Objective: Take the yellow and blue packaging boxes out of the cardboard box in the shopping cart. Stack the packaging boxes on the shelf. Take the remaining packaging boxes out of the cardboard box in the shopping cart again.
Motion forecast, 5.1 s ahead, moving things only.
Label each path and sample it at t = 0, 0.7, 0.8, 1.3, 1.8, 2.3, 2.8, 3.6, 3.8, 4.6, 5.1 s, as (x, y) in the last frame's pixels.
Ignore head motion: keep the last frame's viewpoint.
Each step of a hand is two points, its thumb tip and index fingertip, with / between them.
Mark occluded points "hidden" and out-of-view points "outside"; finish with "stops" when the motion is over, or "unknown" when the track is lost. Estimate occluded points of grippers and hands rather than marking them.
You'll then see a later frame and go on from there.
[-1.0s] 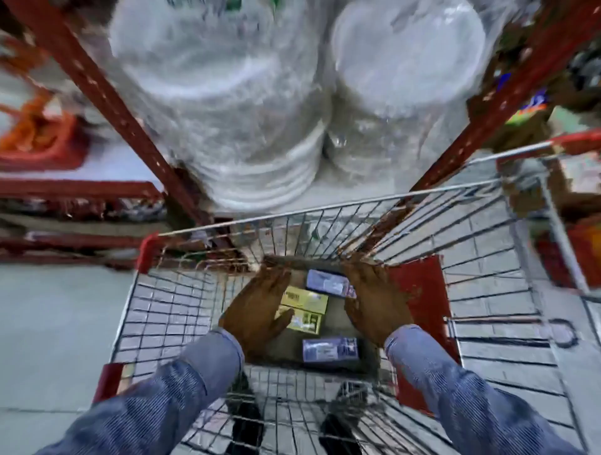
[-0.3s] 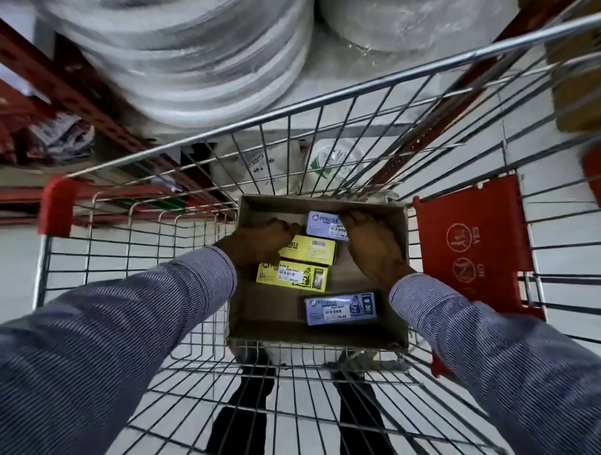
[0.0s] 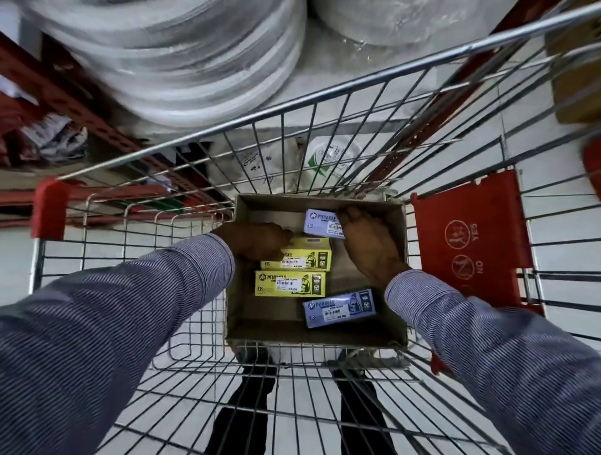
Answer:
yellow packaging box: (296, 256) (294, 254) (293, 254) (219, 234) hidden hidden hidden hidden hidden hidden hidden
blue packaging box: (332, 225) (332, 229) (335, 226) (381, 119) hidden hidden hidden hidden hidden hidden hidden
left hand: (281, 254)/(284, 236) (292, 268)/(296, 240) (285, 273)/(293, 242) (183, 327)/(195, 214) unknown
right hand: (352, 232)/(341, 212) (353, 234)/(341, 211) (355, 236)/(345, 211) (416, 159)/(442, 136) unknown

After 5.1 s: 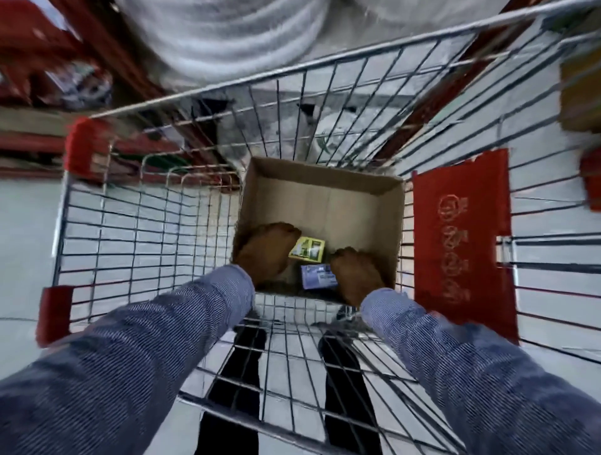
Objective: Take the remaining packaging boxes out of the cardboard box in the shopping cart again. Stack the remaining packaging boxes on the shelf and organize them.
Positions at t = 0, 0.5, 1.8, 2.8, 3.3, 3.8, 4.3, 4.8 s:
yellow packaging box: (300, 248) (290, 207) hidden hidden hidden hidden hidden hidden
blue packaging box: (325, 276) (339, 246) hidden hidden hidden hidden hidden hidden
left hand: (284, 257)/(296, 229) (278, 232)/(287, 202) unknown
right hand: (343, 275)/(337, 268) (350, 263)/(345, 239) unknown

